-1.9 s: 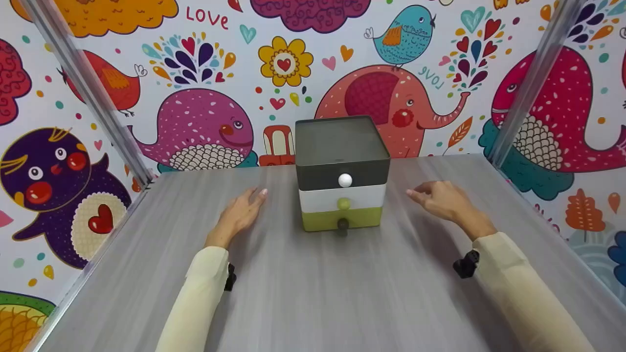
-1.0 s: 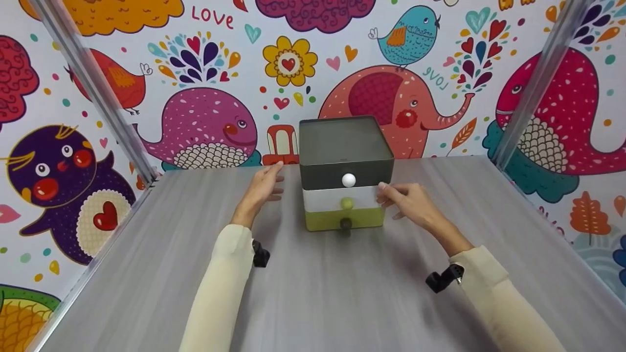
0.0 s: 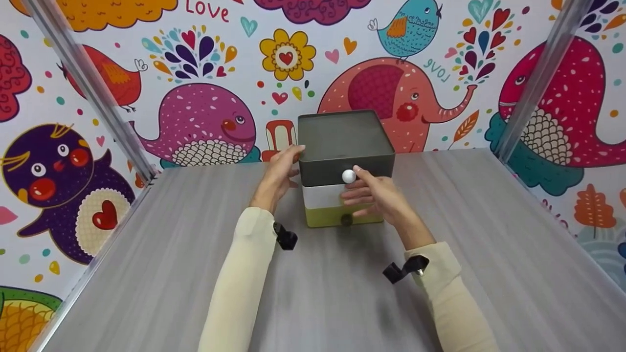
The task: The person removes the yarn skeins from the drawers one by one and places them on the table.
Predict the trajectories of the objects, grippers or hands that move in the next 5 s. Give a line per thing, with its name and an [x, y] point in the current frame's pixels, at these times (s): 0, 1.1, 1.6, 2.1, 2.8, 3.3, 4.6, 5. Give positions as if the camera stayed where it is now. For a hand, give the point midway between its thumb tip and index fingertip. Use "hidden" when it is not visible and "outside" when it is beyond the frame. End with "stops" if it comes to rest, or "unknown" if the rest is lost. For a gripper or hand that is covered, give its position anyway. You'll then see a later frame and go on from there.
dark gray drawer with white knob: [347, 171] [346, 171] [347, 172] [348, 175] [349, 180] [350, 182] [351, 194] [354, 196]
left hand: [299, 150] [303, 146] [307, 151] [311, 151] stops
right hand: [349, 182] [343, 182] [346, 181] [345, 186] [347, 199] [348, 204] [352, 228] [356, 235]

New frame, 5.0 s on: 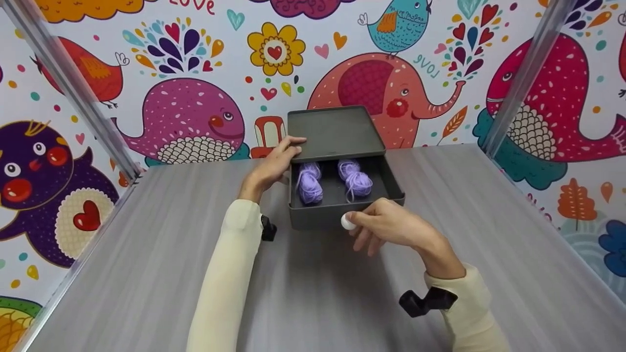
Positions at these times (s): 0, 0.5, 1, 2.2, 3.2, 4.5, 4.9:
purple yarn skein: [355, 180] [355, 180] [355, 180] [354, 183] [353, 179] [376, 141] [405, 137]
right hand: [348, 234] [349, 241] [357, 240] [354, 182] [353, 184] [383, 148] [407, 144]

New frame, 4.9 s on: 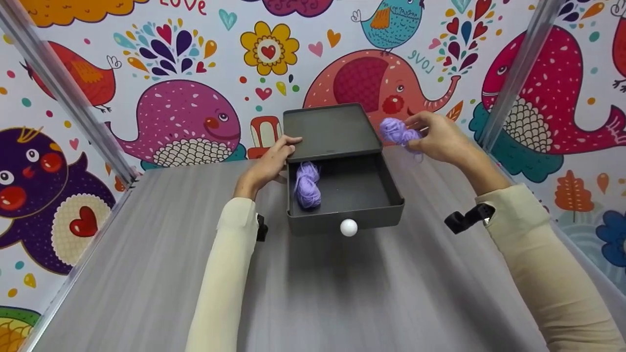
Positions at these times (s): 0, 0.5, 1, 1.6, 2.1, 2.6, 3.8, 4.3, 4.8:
purple yarn skein: [401, 134] [413, 148] [412, 181] [413, 190] stops
right hand: [403, 140] [415, 155] [414, 186] [416, 196] [413, 196] [408, 198] [414, 161] [406, 144] [381, 133]

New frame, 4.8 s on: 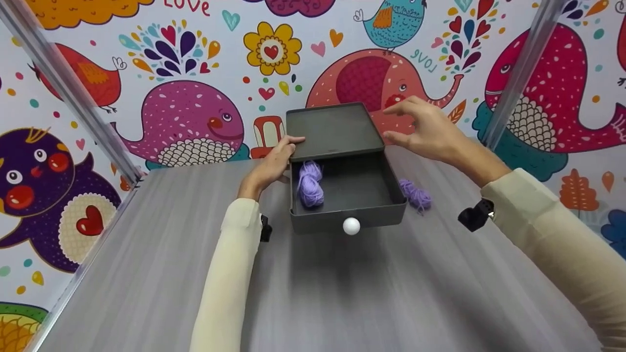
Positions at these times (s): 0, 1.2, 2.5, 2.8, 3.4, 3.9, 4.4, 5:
purple yarn skein: [310, 185] [310, 185] [309, 185] [309, 185] [312, 182] [320, 177] [327, 166] [343, 156]
right hand: [383, 132] [327, 162] [311, 198] [310, 199] [316, 188] [326, 180] [334, 168] [355, 156]

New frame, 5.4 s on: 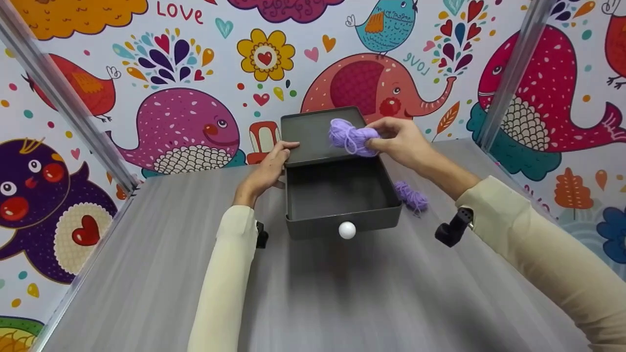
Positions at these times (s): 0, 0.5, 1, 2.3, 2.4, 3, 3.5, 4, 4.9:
purple yarn skein: [353, 138] [387, 129] [409, 138] [437, 178] [437, 179] [437, 189] stops
right hand: [366, 142] [397, 133] [418, 145] unknown

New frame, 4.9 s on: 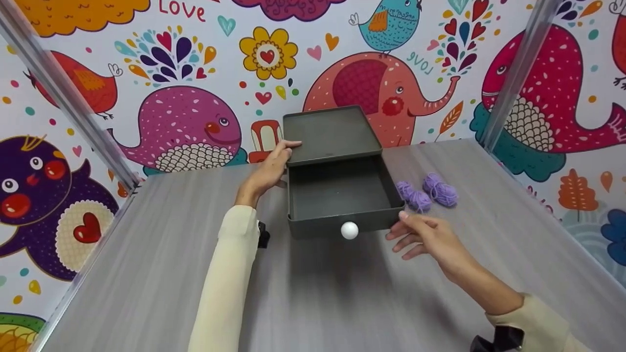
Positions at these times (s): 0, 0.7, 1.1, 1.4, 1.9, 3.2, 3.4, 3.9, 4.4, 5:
dark gray drawer with white knob: [345, 198] [345, 198] [345, 199] [346, 199] [345, 195] [340, 183] [339, 181] [337, 177] [336, 174] [336, 172]
right hand: [395, 226] [348, 245] [341, 241] [341, 240] [343, 231] [338, 201] [337, 199] [334, 191] [332, 188] [331, 184]

